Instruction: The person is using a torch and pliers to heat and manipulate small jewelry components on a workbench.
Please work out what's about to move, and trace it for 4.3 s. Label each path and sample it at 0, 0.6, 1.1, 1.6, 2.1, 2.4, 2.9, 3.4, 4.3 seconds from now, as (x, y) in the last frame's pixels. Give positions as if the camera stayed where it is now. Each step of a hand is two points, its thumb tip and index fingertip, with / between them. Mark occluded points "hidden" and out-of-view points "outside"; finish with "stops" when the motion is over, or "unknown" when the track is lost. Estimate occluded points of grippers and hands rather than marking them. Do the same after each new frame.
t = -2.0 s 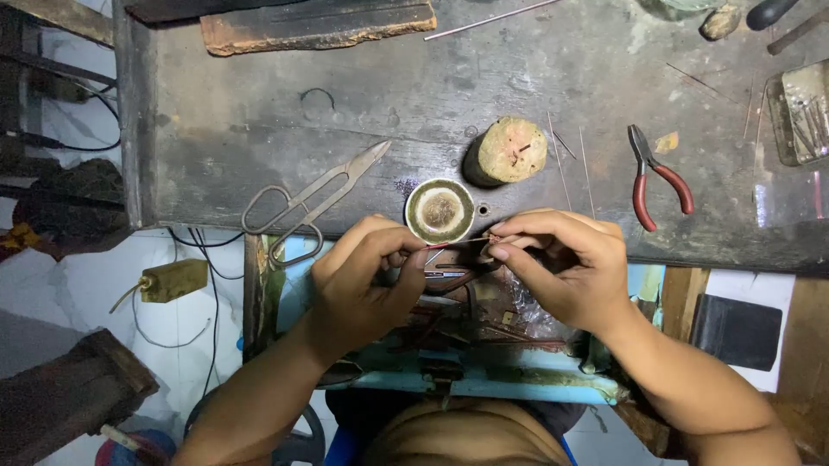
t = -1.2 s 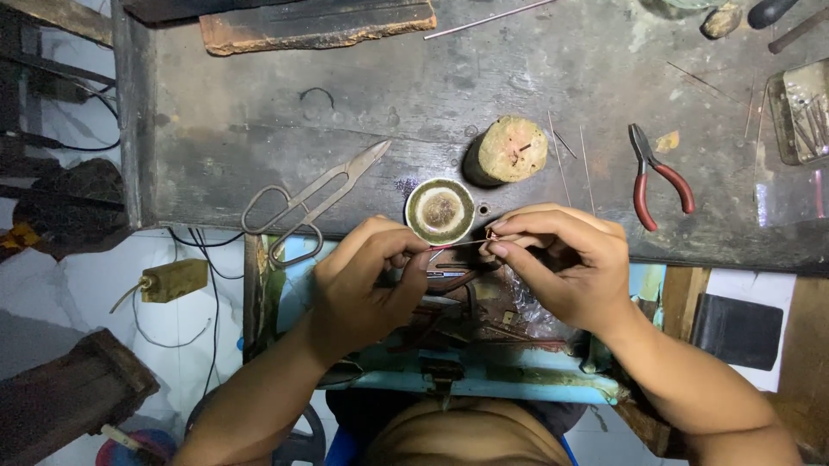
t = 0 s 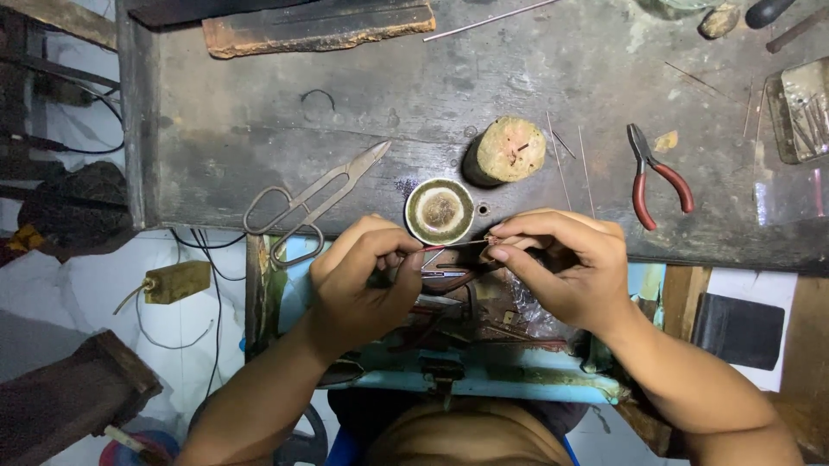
thin red-handled applicator: (447, 245) (447, 243) (422, 213) (417, 243) hidden hidden hidden (426, 217) (424, 207)
small copper jewelry piece: (492, 239) (490, 240) (492, 237) (498, 241) (499, 261) (497, 262) (497, 256) (499, 244) (498, 233)
left hand: (418, 248)/(415, 252) (415, 246)/(416, 247) (399, 216)/(400, 223) (402, 237)/(409, 247) (457, 300)/(458, 315) (467, 301)/(459, 311) (420, 279)/(434, 295) (402, 221)/(403, 227) (404, 211)/(405, 218)
right hand: (492, 243)/(498, 238) (492, 243)/(497, 238) (493, 244)/(501, 239) (503, 238)/(504, 239) (501, 261)/(505, 262) (500, 260)/(504, 264) (499, 256)/(503, 261) (503, 245)/(509, 244) (501, 232)/(509, 231)

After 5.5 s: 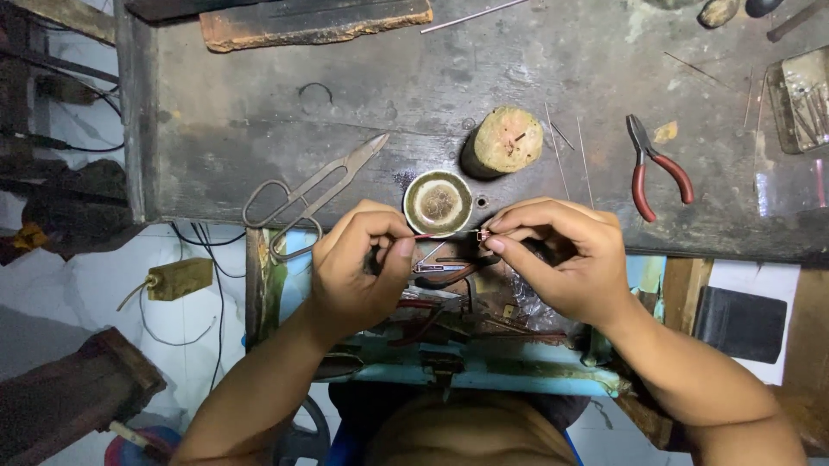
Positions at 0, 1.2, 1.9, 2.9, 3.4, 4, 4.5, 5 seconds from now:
thin red-handled applicator: (438, 236) (426, 204) (422, 213) (441, 236) stops
left hand: (407, 235)/(409, 239) (399, 206)/(402, 213) (402, 213)/(406, 220) (410, 234)/(415, 238) stops

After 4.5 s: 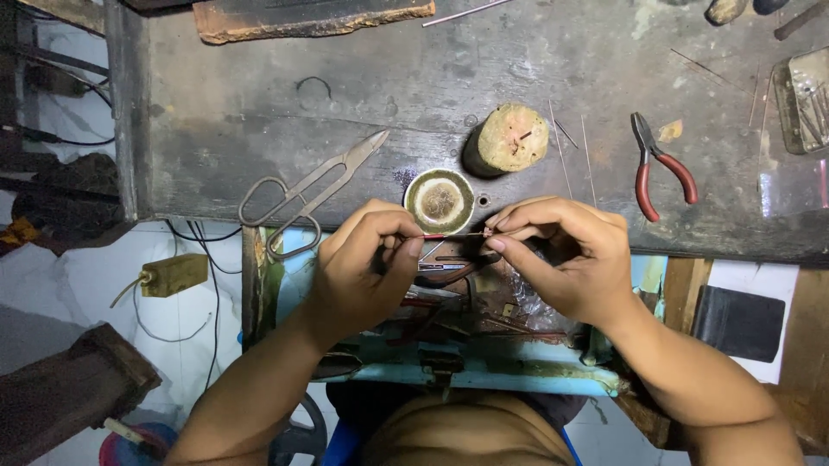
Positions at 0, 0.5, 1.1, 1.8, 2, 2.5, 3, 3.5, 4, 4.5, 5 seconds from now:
thin red-handled applicator: (446, 236) (445, 237) (443, 238) (445, 239) (445, 237) (444, 238) (424, 233) (426, 204) (414, 208) stops
small copper jewelry piece: (488, 232) (489, 232) (489, 231) (488, 237) (487, 237) (490, 238) (489, 237) (496, 252) (523, 270) (537, 266) (542, 259)
left hand: (414, 235)/(416, 237) (414, 236)/(416, 234) (415, 238)/(415, 234) (416, 237)/(419, 236) (415, 235)/(418, 234) (415, 235)/(418, 234) (406, 226)/(409, 228) (408, 235)/(412, 223) (513, 280)/(521, 269) (535, 278)/(543, 269) (542, 278)/(551, 262)
right hand: (486, 234)/(502, 232) (486, 232)/(505, 233) (487, 234)/(504, 235) (486, 236)/(504, 237) (485, 236)/(503, 237) (487, 236)/(505, 237) (487, 237)/(505, 237) (509, 253)/(530, 233) (529, 264)/(576, 212) (541, 260)/(588, 197) (550, 254)/(591, 197)

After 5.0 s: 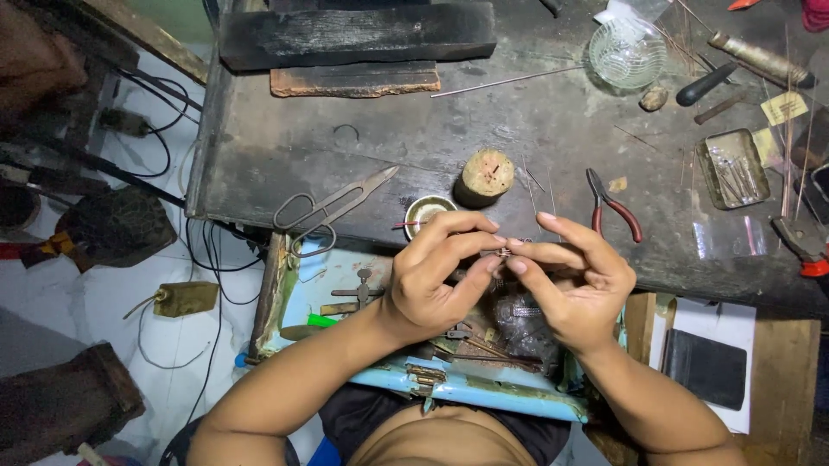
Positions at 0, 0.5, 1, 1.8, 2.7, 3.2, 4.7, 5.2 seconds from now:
small copper jewelry piece: (503, 252) (463, 231) (344, 27) hidden (276, 14) (269, 44) hidden (375, 105)
long black charcoal block: (358, 36) (358, 36) (358, 36) (358, 36) (339, 49) (355, 76) (345, 116) (338, 111)
soot-blackened clay tile: (355, 73) (355, 73) (355, 73) (355, 73) (337, 25) (345, 54) (342, 80) (342, 80)
left hand: (496, 255)/(502, 242) (465, 231)/(472, 220) (345, 32)/(330, 30) (353, 11)/(337, 18) (277, 18)/(267, 15) (266, 51)/(260, 44) (371, 117)/(372, 106) (347, 118)/(355, 107)
right hand: (513, 259)/(542, 215) (512, 253)/(542, 202) (490, 261)/(505, 208) (545, 212)/(562, 174) outside (421, 15)/outside (456, 146)/(467, 71) (572, 208)/(575, 243)

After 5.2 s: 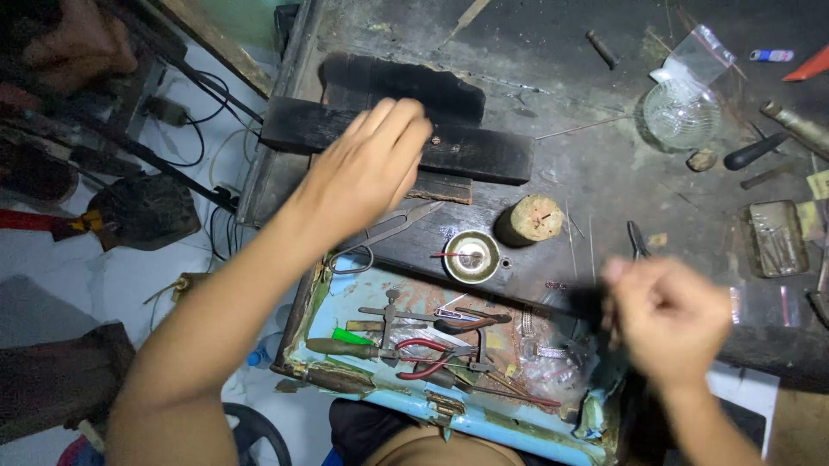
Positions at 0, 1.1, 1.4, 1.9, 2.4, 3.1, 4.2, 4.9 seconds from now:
light blue tool drawer: (453, 352) (464, 314) (464, 314) (462, 311) (466, 313) (460, 309) (469, 319) (469, 319)
gas torch with hose: hidden (191, 192) (208, 198) (26, 240) (210, 141) hidden (204, 322) (457, 302)
green lighter: (351, 338) (351, 338) (351, 338) (351, 338) (351, 338) (351, 338) (351, 338) (371, 319)
left hand: (410, 149)/(419, 141) (198, 258)/(196, 255) (240, 214)/(243, 208) outside (170, 132)/(206, 133) (239, 106)/(235, 114) (267, 346)/(269, 338) (379, 312)/(394, 298)
right hand: (619, 260)/(619, 295) (449, 368)/(461, 352) (453, 365)/(463, 350) (453, 374)/(460, 350) (453, 373)/(457, 350) (452, 364)/(459, 339) (326, 390)/(331, 370) (462, 370)/(444, 350)

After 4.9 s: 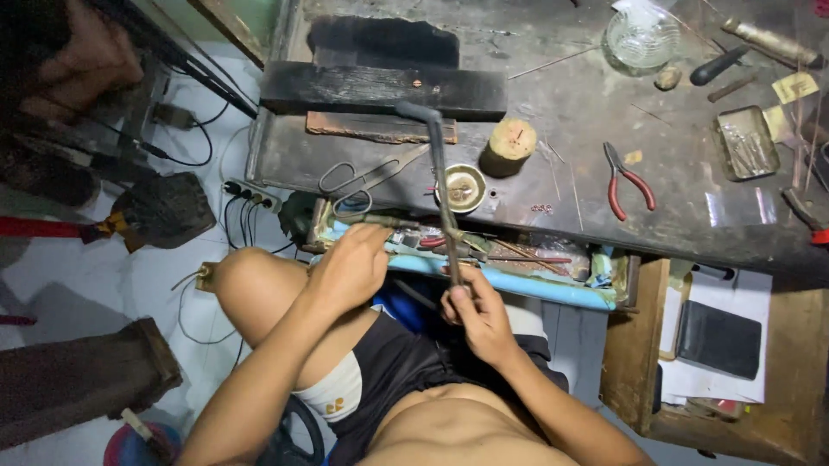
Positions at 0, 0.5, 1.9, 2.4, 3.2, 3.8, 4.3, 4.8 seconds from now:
gas torch with hose: (448, 227) (472, 216) (383, 203) (363, 206) (371, 200) (378, 195) (366, 183) (366, 181)
green lighter: (381, 237) (388, 245) (423, 242) stops
left hand: (381, 249)/(394, 237) (395, 256)/(385, 239) (376, 239)/(374, 225) (356, 243)/(351, 213) (364, 238)/(360, 207) (367, 237)/(366, 207) (355, 225)/(352, 190) (356, 221)/(354, 189)
right hand: (459, 287)/(442, 272) (457, 292)/(485, 234) (382, 287)/(400, 215) (357, 339)/(349, 315) (369, 359)/(354, 313) (474, 221)/(492, 201) (502, 160)/(542, 110) (502, 159)/(545, 105)

